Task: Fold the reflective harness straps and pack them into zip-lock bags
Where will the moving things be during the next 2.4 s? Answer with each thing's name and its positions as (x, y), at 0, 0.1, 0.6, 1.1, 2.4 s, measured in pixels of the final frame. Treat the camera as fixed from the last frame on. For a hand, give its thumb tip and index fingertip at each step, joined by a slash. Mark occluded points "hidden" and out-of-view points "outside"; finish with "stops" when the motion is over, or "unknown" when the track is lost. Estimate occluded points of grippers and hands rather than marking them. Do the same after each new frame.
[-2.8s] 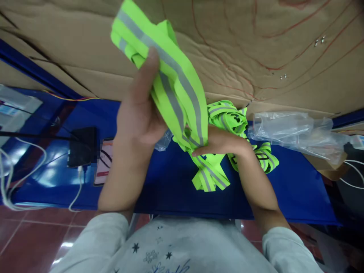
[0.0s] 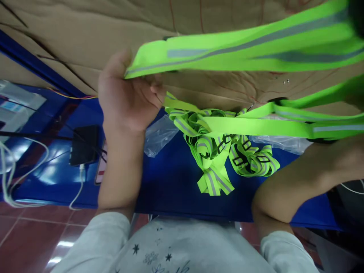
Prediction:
neon green reflective harness: (250, 83) (251, 91) (269, 129) (230, 134) (215, 138)
left hand: (130, 47)/(150, 45) (136, 54)/(151, 52) (205, 143)/(203, 138) (227, 150)/(236, 108) (218, 137)/(220, 126)

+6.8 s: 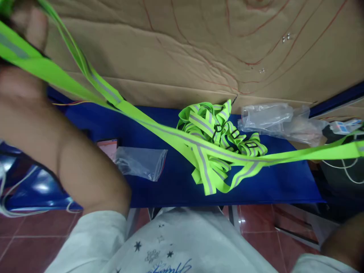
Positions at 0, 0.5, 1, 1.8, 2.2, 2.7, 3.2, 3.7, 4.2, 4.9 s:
neon green reflective harness: hidden hidden (217, 170) (209, 164) (210, 168) (211, 171) (210, 169) (208, 164) (203, 145) (210, 150)

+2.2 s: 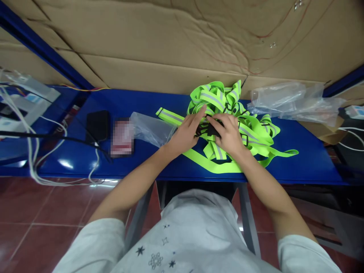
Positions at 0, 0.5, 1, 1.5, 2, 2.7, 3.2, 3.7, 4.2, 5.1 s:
neon green reflective harness: (222, 140) (223, 142) (222, 138) (222, 127) (220, 94) (227, 98) (236, 86) (239, 87) (230, 110) (255, 90)
left hand: (196, 132)/(207, 106) (198, 133)/(211, 112) (216, 144)/(206, 100) (217, 124)/(214, 108) (211, 32)/(226, 54) (226, 75)/(222, 74) (246, 74)/(247, 69) (247, 90)/(243, 60) (237, 106)/(238, 88) (236, 101)/(245, 89)
right hand: (218, 131)/(206, 118) (220, 131)/(206, 119) (220, 131)/(220, 110) (216, 113)/(224, 81) (244, 68)/(222, 64) (233, 70)/(236, 59) (258, 32)/(249, 56) (244, 46)/(239, 66) (242, 70)/(244, 27) (300, 24)/outside

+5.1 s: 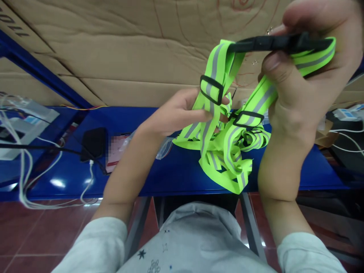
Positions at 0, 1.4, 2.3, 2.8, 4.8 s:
neon green reflective harness: (236, 106) (222, 122) (219, 109) (211, 122) (230, 83)
left hand: (222, 116)/(230, 104) (230, 118)/(226, 110) (234, 120)/(243, 120) (233, 117)/(237, 125) (217, 108)/(231, 93)
right hand: (262, 55)/(275, 19) (253, 85)/(233, 60) (231, 76)/(224, 49) (229, 93)/(202, 82) unknown

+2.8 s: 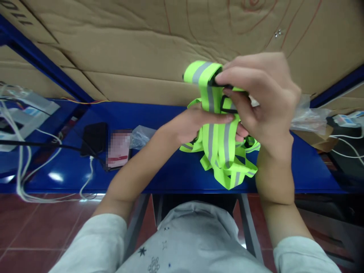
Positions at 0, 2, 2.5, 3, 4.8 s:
neon green reflective harness: (219, 121) (241, 84) (221, 90) (198, 79) (148, 80)
left hand: (242, 117)/(243, 125) (226, 108)/(240, 93) (223, 81)/(242, 78) (203, 54)/(227, 76) (80, 11)/(117, 11)

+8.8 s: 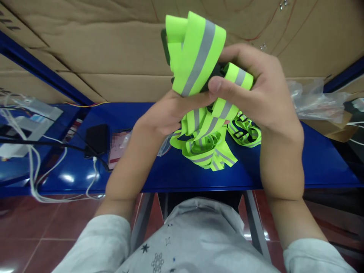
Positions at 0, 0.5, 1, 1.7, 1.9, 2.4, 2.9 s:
neon green reflective harness: (205, 83) (208, 86) (209, 73) (207, 77) (206, 73) (206, 74) (201, 89)
left hand: (220, 91)/(225, 81) (210, 81)/(225, 82) (206, 41)/(211, 42) unknown
right hand: (211, 80)/(203, 68) (213, 94)/(235, 87) (218, 79)/(226, 67) (218, 67)/(219, 59) (222, 60)/(221, 54) (220, 58)/(223, 41) (219, 59)/(227, 53)

